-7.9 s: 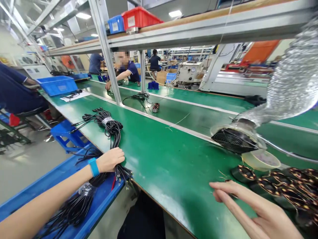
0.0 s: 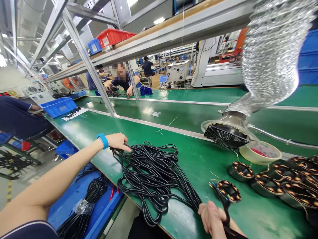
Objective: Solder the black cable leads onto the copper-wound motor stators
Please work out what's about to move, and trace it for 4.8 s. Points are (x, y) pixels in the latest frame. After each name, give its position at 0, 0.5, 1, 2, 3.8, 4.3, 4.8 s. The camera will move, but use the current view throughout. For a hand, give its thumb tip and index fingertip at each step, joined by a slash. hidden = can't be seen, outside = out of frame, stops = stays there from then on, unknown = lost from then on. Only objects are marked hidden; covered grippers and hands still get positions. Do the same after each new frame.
left hand: (131, 150)/(122, 147) (122, 143)/(124, 143) (115, 130)/(121, 125) (120, 155)/(112, 160) (106, 136)/(108, 137) (135, 139)/(139, 141) (110, 175)/(118, 153)
right hand: (219, 210)/(214, 232) (214, 209)/(212, 233) (217, 215)/outside (218, 214)/(211, 233) (213, 211)/(210, 237) (213, 208)/(211, 234) (210, 203)/(211, 230)

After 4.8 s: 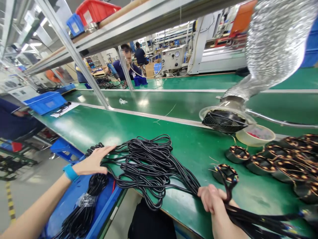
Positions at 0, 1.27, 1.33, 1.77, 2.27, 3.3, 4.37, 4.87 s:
bundle of black cables: (148, 165) (123, 144) (123, 145) (120, 144) (118, 146) (121, 144) (127, 144) (189, 166)
right hand: (212, 187)/(213, 211) (166, 150)/(164, 159) (163, 151)/(162, 157) (161, 162)/(165, 160) (193, 195)/(186, 184) (221, 213)/(208, 208) (242, 221)/(226, 215) unknown

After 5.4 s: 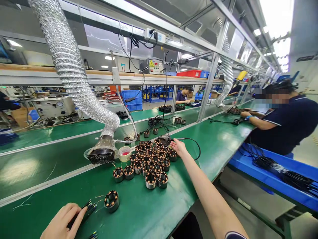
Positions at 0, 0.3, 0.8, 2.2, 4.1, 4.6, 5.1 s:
pile of copper-wound stators: (153, 159) (153, 159) (152, 160) (157, 150) stops
copper-wound motor stator: (112, 200) (112, 200) (119, 182) hidden hidden hidden hidden
right hand: (175, 135)/(175, 136) (173, 162)/(184, 152) (153, 188)/(169, 165) (166, 168)/(177, 146) outside/(59, 228) outside/(58, 228) (63, 238)/(56, 226)

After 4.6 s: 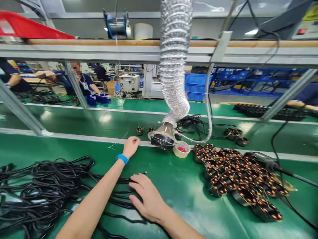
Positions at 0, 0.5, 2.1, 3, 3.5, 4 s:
copper-wound motor stator: (140, 131) (140, 131) (141, 132) (173, 182) (185, 180) (185, 180)
copper-wound motor stator: hidden hidden hidden (167, 167) (179, 167) (179, 167)
copper-wound motor stator: hidden hidden (131, 130) (151, 148) (168, 164) (168, 164)
left hand: (139, 139)/(140, 141) (136, 131)/(139, 125) (143, 130)/(139, 128) (172, 174)/(167, 175) (145, 129)/(144, 132) (142, 133)/(139, 133)
right hand: (130, 199)/(128, 186) (131, 197)/(128, 184) (132, 195)/(127, 189) outside/(131, 218) (116, 229)/(132, 218) (116, 230)/(134, 215)

